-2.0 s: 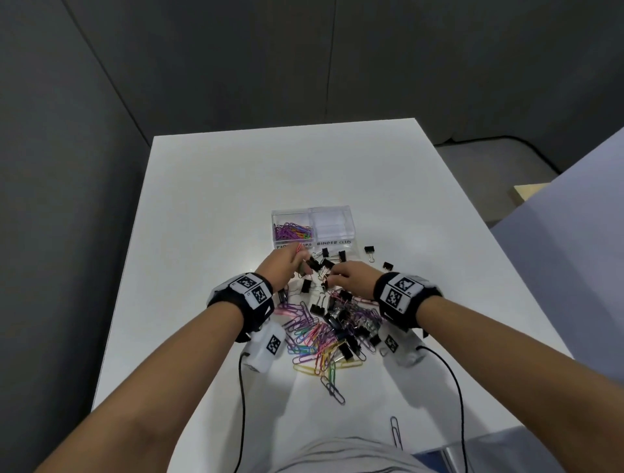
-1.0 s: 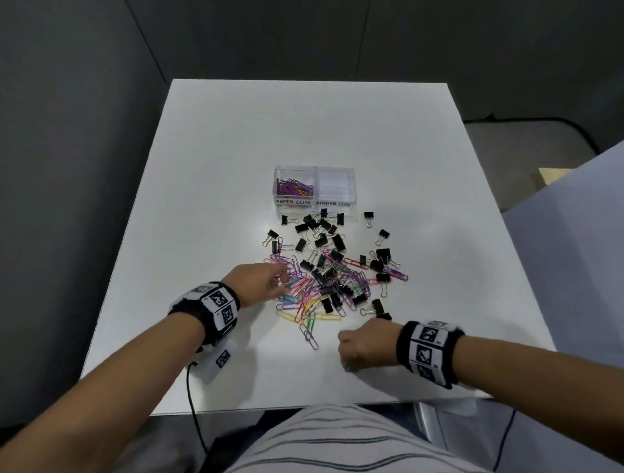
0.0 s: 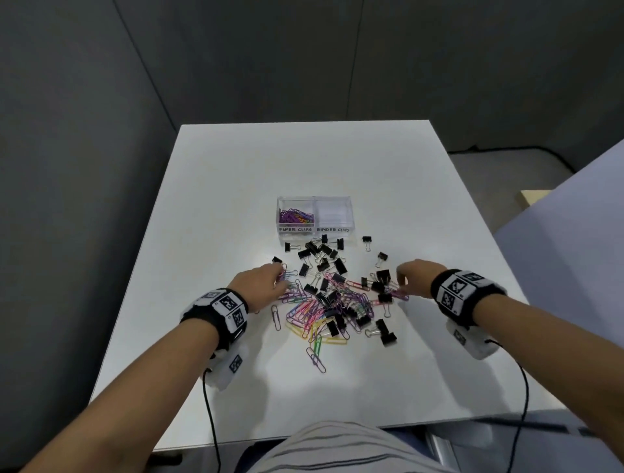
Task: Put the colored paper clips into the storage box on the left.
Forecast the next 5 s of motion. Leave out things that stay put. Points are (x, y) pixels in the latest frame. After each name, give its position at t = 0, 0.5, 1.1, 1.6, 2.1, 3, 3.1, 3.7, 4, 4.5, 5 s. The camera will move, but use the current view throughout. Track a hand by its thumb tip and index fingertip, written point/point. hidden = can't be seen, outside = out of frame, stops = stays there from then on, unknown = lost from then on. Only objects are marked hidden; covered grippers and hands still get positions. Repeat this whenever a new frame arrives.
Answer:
left hand: (289, 277)/(277, 282) (283, 277)/(273, 286) (262, 234)/(254, 245) (260, 226)/(251, 231) (300, 212)/(301, 209) (334, 276)/(335, 266) (329, 272)/(331, 265) (296, 263)/(295, 264) (281, 263)/(282, 267) (292, 255)/(287, 268) (295, 247)/(296, 249)
right hand: (396, 288)/(402, 283) (387, 291)/(395, 290) (316, 199)/(315, 203) (288, 200)/(286, 192) (324, 228)/(321, 229) (348, 275)/(351, 276) (351, 271)/(354, 273) (349, 269)/(352, 274) (345, 286)/(349, 286) (350, 264)/(347, 263) (351, 278)/(365, 281)

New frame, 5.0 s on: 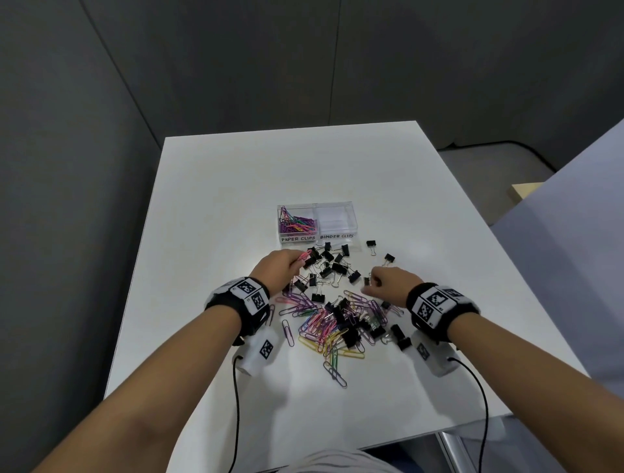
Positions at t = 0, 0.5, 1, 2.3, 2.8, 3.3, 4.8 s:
left hand: (302, 259)/(302, 260) (288, 262)/(290, 267) (291, 273)/(297, 267) (301, 300)/(301, 292) (297, 292)/(298, 289) (284, 291)/(295, 288) (289, 304)/(271, 304)
right hand: (361, 286)/(377, 288) (362, 301)/(369, 299) (363, 265)/(364, 270) (363, 304)/(375, 302) (352, 296)/(363, 299) (367, 284)/(368, 282) (356, 278)/(358, 282)

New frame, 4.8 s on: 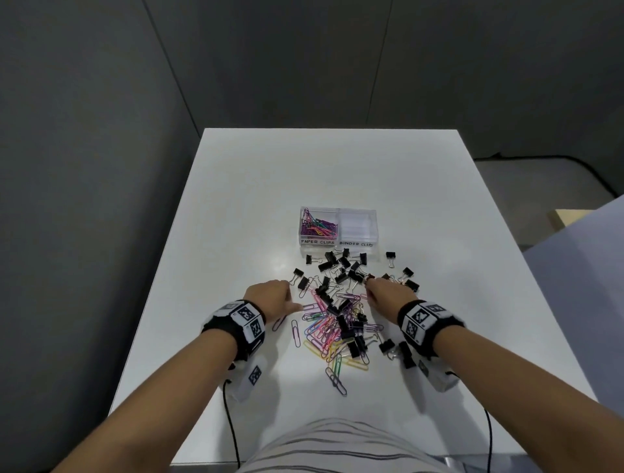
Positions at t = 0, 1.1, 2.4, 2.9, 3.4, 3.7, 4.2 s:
left hand: (301, 304)/(283, 302) (296, 205)/(305, 199) (318, 300)/(319, 296) (309, 292)/(311, 289) (304, 294)/(309, 290) (303, 289)/(311, 289) (296, 275)/(310, 275)
right hand: (370, 288)/(372, 292) (321, 218)/(316, 208) (380, 298)/(381, 297) (360, 293)/(353, 289) (354, 294)/(347, 289) (362, 280)/(361, 283) (370, 276)/(362, 282)

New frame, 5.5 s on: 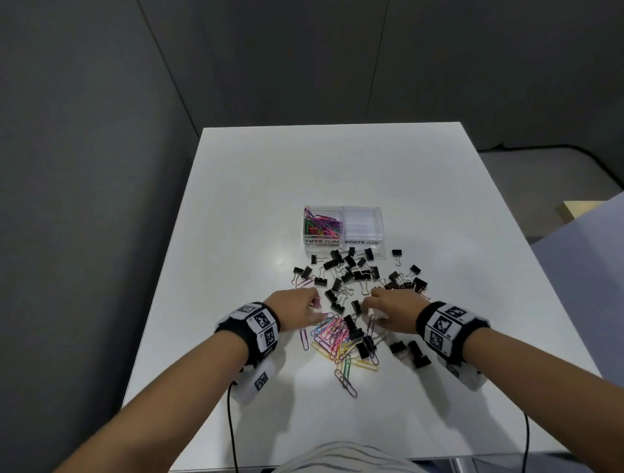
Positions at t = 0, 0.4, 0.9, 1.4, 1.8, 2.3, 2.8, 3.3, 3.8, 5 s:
light blue paper clip: hidden hidden hidden hidden hidden (286, 327) (291, 328) (287, 307) (284, 244) hidden
left hand: (324, 311)/(314, 305) (324, 303)/(320, 293) (320, 298)/(313, 288) (315, 290)/(312, 283) (300, 291)/(297, 291) (308, 286)/(289, 299) (288, 334)/(288, 322) (288, 304)/(277, 310) (281, 236)/(278, 242) (327, 221)/(330, 222)
right hand: (375, 319)/(362, 309) (366, 312)/(364, 308) (373, 308)/(368, 306) (372, 299)/(374, 296) (383, 291)/(377, 294) (343, 312)/(352, 301) (346, 333)/(339, 317) (352, 300)/(356, 300) (343, 201)/(342, 206) (397, 288)/(390, 286)

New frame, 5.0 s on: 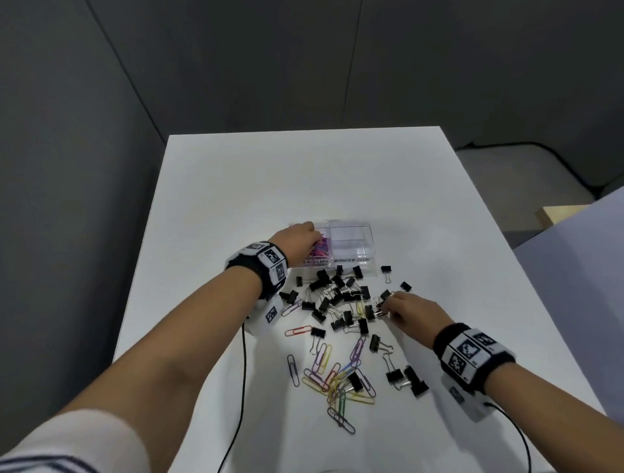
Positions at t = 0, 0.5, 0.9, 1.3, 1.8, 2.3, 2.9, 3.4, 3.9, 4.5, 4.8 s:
left hand: (313, 242)/(316, 240) (307, 266)/(320, 257) (315, 240)/(317, 243) (309, 296)/(297, 297) (299, 308)/(295, 301) (288, 326)/(296, 317) (297, 327)/(303, 326) (295, 365)/(293, 353) (293, 362)/(288, 357) (326, 389)/(318, 360) (330, 383)/(327, 352)
right hand: (391, 310)/(383, 307) (373, 372)/(362, 358) (366, 366)/(366, 356) (373, 306)/(361, 297) (357, 302)/(367, 310) (372, 301)/(376, 301) (368, 306)/(374, 301) (382, 302)/(379, 293) (375, 311)/(378, 306) (360, 371)/(354, 357) (356, 389)/(351, 367)

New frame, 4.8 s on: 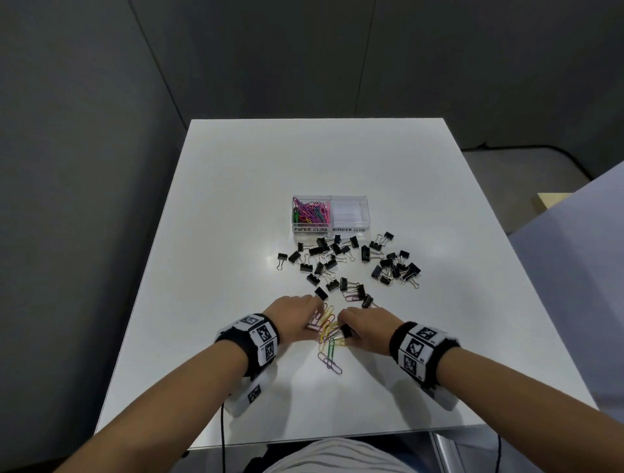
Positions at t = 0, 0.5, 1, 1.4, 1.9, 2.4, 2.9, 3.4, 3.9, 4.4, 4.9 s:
dark purple paper clip: (363, 335) (363, 335) (363, 335) (363, 335) (363, 335) (363, 335) (363, 335) (366, 337) (363, 316) hidden hidden
red paper clip: hidden (327, 316) (327, 316) (327, 316) (327, 316) (327, 316) (327, 316) (331, 312) (319, 299) hidden hidden
left hand: (322, 332)/(321, 307) (312, 303)/(307, 298) (308, 292)/(308, 291) (325, 295)/(312, 296) (327, 284)/(314, 291) (330, 308)/(331, 298) (327, 294)/(334, 291) (326, 312)/(323, 307) (311, 299)/(317, 299) (330, 313)/(315, 303) (328, 298)/(323, 294)
right hand: (345, 338)/(342, 321) (371, 293)/(374, 297) (362, 307)/(364, 303) (357, 284)/(359, 281) (357, 284)/(360, 281) (364, 284)/(361, 280) (375, 307)/(366, 302) (369, 329)/(371, 332) (363, 311)/(361, 304) (342, 316)/(347, 306) (349, 308)/(352, 307)

